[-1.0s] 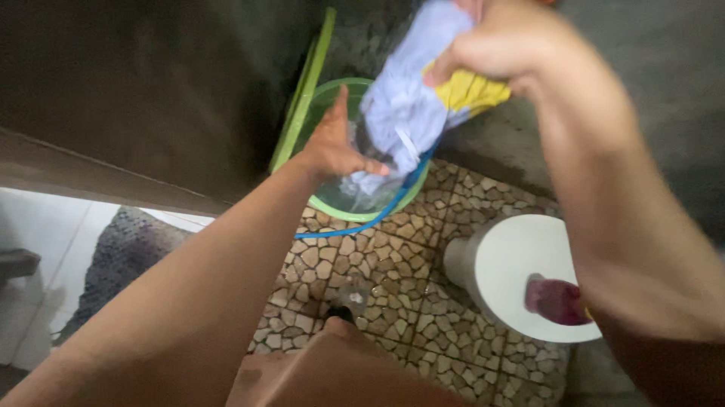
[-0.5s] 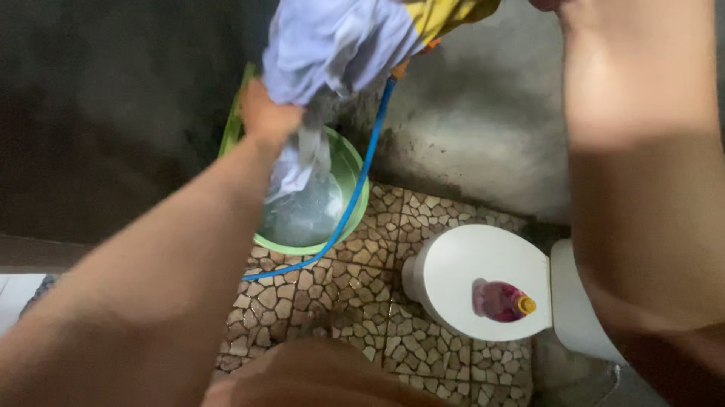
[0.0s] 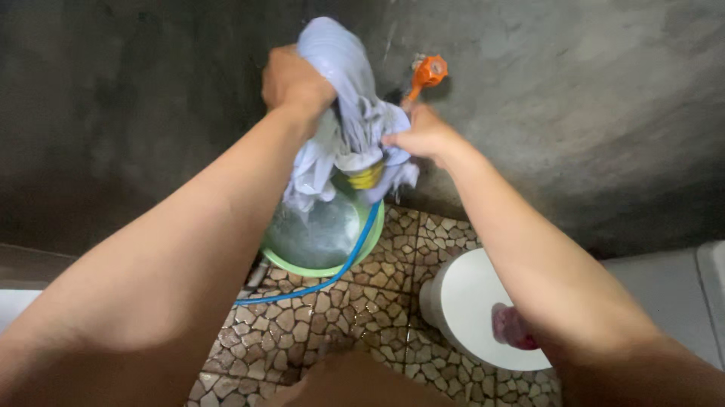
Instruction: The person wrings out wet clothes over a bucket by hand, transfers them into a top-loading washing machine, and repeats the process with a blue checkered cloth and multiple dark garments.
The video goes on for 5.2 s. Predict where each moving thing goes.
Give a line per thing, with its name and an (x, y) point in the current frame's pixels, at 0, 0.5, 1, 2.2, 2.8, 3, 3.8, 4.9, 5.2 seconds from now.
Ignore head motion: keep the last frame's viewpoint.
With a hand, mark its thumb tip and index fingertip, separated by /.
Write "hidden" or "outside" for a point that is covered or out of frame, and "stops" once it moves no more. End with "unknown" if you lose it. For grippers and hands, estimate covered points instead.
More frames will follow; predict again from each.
bundle of wet white and yellow clothes: (346, 119) (340, 107) (339, 87) (328, 61) (267, 22) outside outside (241, 10) (250, 24)
left hand: (316, 54)/(304, 57) (350, 55)/(344, 29) (372, 60)/(352, 14) (357, 20)/(322, 7) (337, 67)/(318, 43) (315, 23)/(298, 3) (349, 16)/outside outside outside
right hand: (379, 135)/(396, 94) (329, 60)/outside (318, 8)/outside (317, 87)/(319, 50) (261, 36)/outside (249, 37)/outside outside (338, 33)/(298, 39) (332, 10)/(304, 29)

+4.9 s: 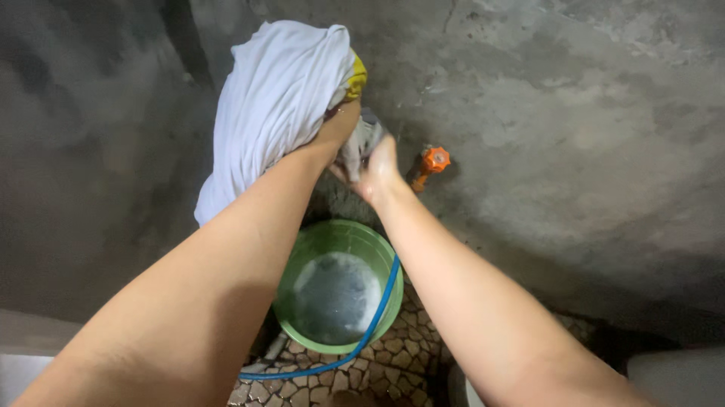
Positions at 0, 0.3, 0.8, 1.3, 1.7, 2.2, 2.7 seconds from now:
bundle of wet white and yellow clothes: (289, 102) (294, 113) (288, 119) (254, 221) (146, 354) outside outside
left hand: (359, 73)/(324, 69) (356, 75)/(325, 70) (349, 85)/(317, 82) (325, 180)/(305, 170) (303, 345)/(287, 309) outside outside
right hand: (371, 122)/(335, 125) (368, 103)/(341, 115) (365, 105)/(346, 104) (295, 217)/(275, 175) (168, 348)/(127, 311) outside outside

